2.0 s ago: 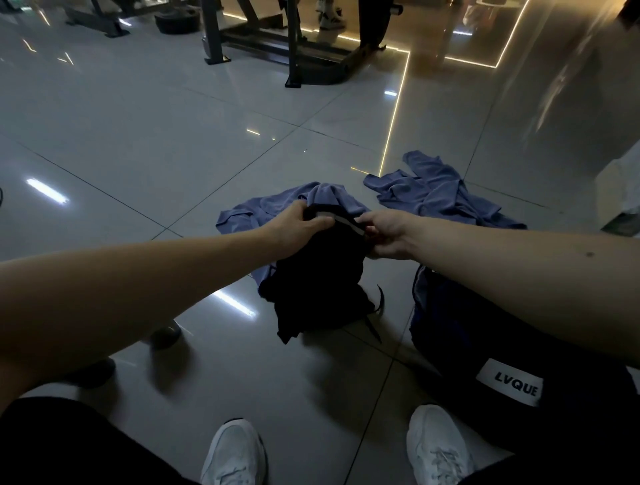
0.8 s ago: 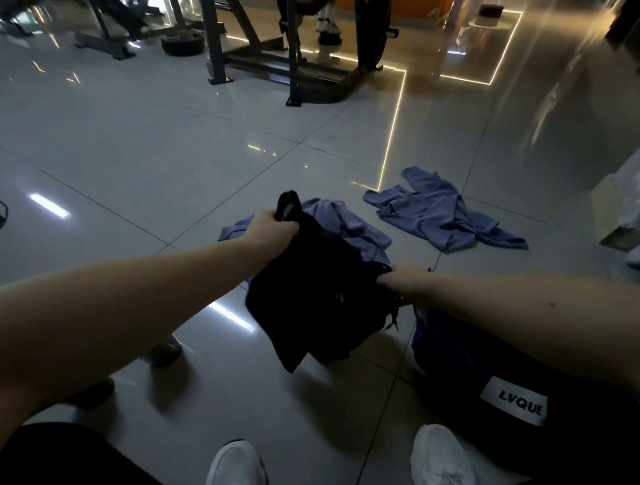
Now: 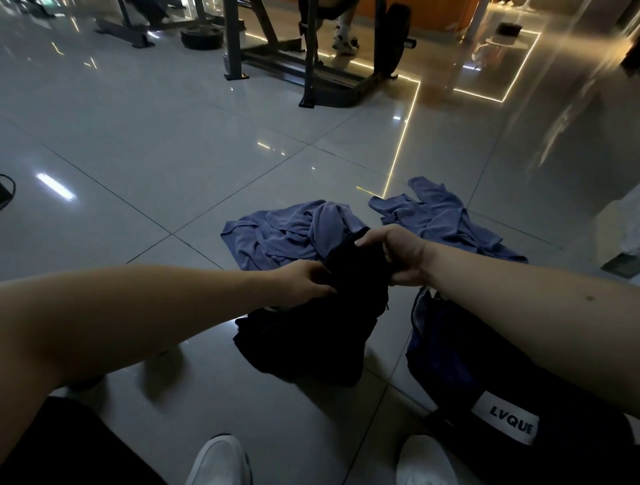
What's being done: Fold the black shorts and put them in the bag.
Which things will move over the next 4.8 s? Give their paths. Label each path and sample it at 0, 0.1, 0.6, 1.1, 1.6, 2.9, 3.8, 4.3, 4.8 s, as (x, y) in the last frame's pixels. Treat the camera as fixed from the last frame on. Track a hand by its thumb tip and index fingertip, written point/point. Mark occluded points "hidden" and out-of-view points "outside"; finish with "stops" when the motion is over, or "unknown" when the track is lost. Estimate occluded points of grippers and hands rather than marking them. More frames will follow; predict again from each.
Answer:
black shorts: (320, 320) (324, 320) (328, 316) (314, 216) (331, 211) (332, 256) (341, 266) (314, 276) (329, 269)
left hand: (333, 290)/(333, 284) (323, 290)/(326, 293) (279, 254)/(276, 259) (254, 155)/(252, 161) (260, 123)/(263, 129) (261, 175)/(268, 175) (256, 190)/(274, 197) (283, 251)/(278, 200) (273, 205)/(267, 201)
right hand: (353, 249)/(347, 256) (359, 250)/(363, 253) (406, 256)/(412, 225) (412, 172)/(416, 172) (407, 149)/(417, 147) (410, 194)/(408, 185) (427, 183)/(410, 190) (387, 243)/(389, 189) (396, 213)/(407, 210)

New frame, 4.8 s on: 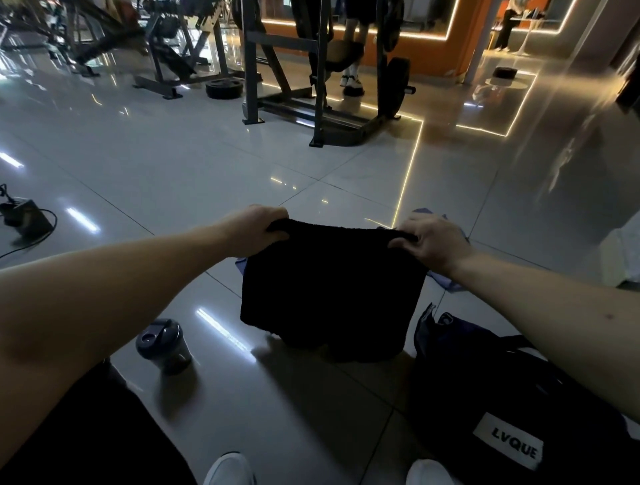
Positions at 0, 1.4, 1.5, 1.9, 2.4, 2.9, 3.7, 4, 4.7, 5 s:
black shorts: (332, 290) (318, 293) (325, 289) (317, 275) (332, 295) (331, 243) (331, 369) (330, 361) stops
left hand: (284, 234)/(279, 230) (317, 214)/(312, 225) (338, 216)/(324, 221) (319, 229)/(314, 217) (310, 233)/(302, 223) (315, 224)/(309, 204) (318, 409)/(317, 383) (313, 345)/(308, 337) (331, 377)/(334, 346) (332, 392)/(339, 352)
right hand: (390, 240)/(401, 238) (338, 213)/(347, 223) (338, 213)/(345, 221) (352, 226)/(353, 232) (351, 243)/(361, 239) (355, 226)/(370, 224) (365, 401)/(361, 396) (346, 348)/(346, 345) (338, 372)/(338, 342) (342, 376)/(344, 348)

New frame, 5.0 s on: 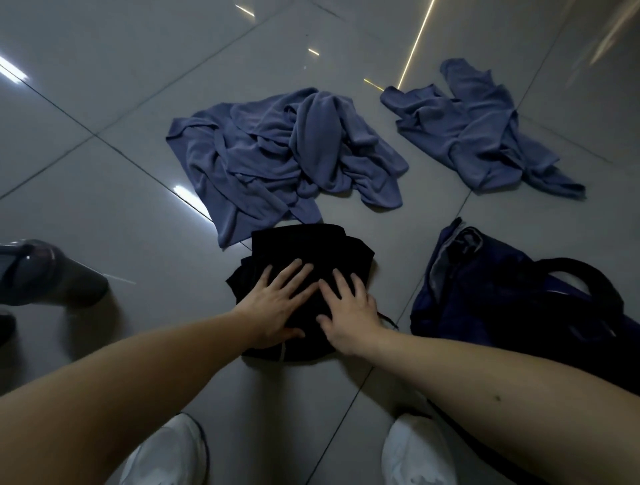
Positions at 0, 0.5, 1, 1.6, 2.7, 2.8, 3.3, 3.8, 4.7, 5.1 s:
black shorts: (303, 285) (308, 294) (308, 302) (322, 301) (314, 317) (315, 318) (319, 317) (324, 310) (585, 263) (639, 274)
left hand: (305, 331)/(317, 279) (303, 267)/(301, 221) (305, 280)/(282, 249) (320, 266)/(281, 263) (306, 293)/(273, 289) (312, 297)/(282, 288) (322, 285)/(296, 286) (321, 287)/(295, 271) (583, 269)/(562, 240) (595, 287)/(596, 269)
right hand: (319, 314)/(324, 275) (322, 345)/(342, 325) (329, 306)/(340, 316) (362, 288)/(373, 273) (330, 296)/(342, 288) (324, 298)/(342, 289) (340, 302)/(345, 283) (351, 284)/(353, 278) (562, 251)/(571, 234) outside

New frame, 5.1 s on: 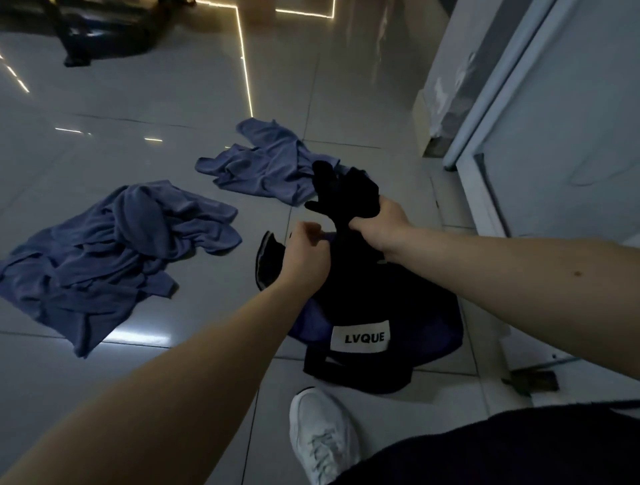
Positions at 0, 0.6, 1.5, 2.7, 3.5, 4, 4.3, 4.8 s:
black shorts: (350, 220) (356, 249) (359, 283) (365, 286) (372, 304) (383, 303) (384, 301) (386, 307)
navy LVQUE duffel bag: (365, 305) (361, 311) (364, 312) (361, 317) (359, 321) (358, 314) stops
left hand: (322, 240)/(321, 229) (363, 327)/(355, 322) (354, 319)/(350, 322) (363, 293)/(369, 276) (372, 319)/(400, 302) (373, 320)/(382, 276) (389, 319)/(377, 287) (385, 331)/(373, 305)
right hand: (350, 220)/(364, 204) (380, 242)/(377, 211) (393, 277)/(375, 253) (389, 326)/(359, 287) (406, 332)/(412, 330) (438, 326)/(440, 329) (418, 302)/(439, 316) (423, 341)/(408, 327)

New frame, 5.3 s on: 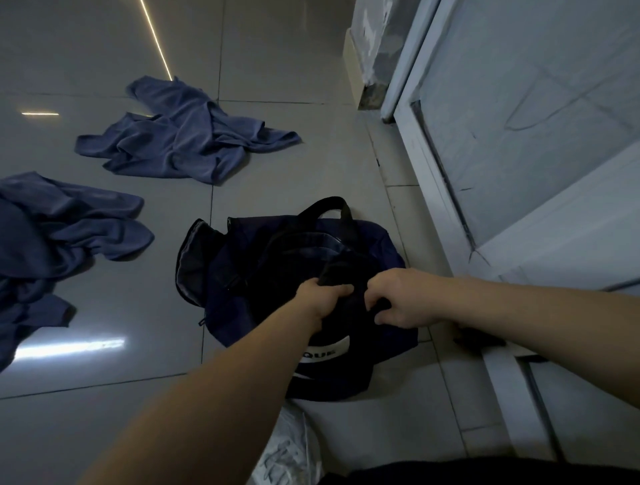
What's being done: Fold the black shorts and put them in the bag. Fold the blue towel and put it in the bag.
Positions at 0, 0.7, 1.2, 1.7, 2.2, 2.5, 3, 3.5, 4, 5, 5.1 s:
blue towel: (15, 305) (15, 305) (15, 305) (15, 305) (15, 305) (15, 305) (15, 305) outside outside outside outside
navy LVQUE duffel bag: (303, 300) (300, 300) (300, 300) (302, 298) (244, 277) stops
left hand: (357, 290)/(335, 288) (357, 295)/(327, 280) (344, 333)/(361, 294) (353, 312)/(350, 268) (314, 308)/(308, 297) (178, 318)/(185, 301) outside outside outside unknown
right hand: (371, 320)/(365, 313) (371, 339)/(360, 317) (375, 341)/(361, 327) (386, 342)/(357, 311) (369, 323)/(340, 299) (242, 308)/(222, 289) (44, 340)/(32, 323) outside (15, 398)/(12, 384) outside outside

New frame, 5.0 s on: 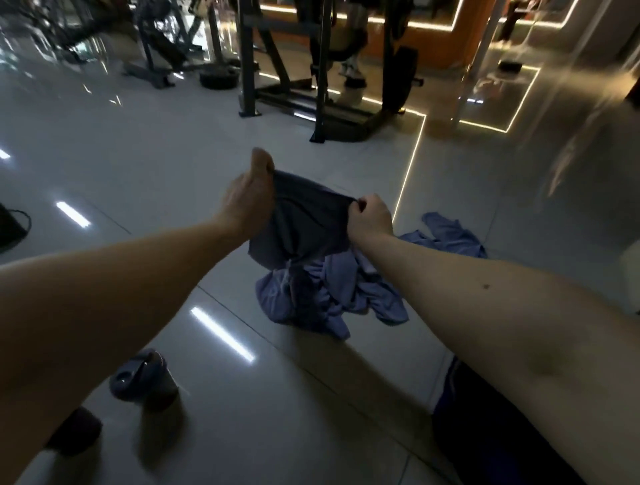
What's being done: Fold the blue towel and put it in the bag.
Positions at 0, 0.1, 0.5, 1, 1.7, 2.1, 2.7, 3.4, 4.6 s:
blue towel: (302, 225) (308, 207) (333, 190) (329, 286) (343, 146) (347, 237) (340, 223) (333, 244) (324, 391)
left hand: (266, 170)/(266, 171) (260, 140)/(262, 138) (284, 103)/(282, 114) (288, 263)/(283, 256) outside outside outside (281, 118)/(280, 154) (269, 318)/(269, 319)
right hand: (356, 201)/(356, 207) (366, 178)/(367, 191) (424, 119)/(419, 139) (410, 280)/(416, 279) (487, 16)/(473, 45) outside outside/(495, 11) (469, 147)/(455, 164) (356, 313)/(358, 316)

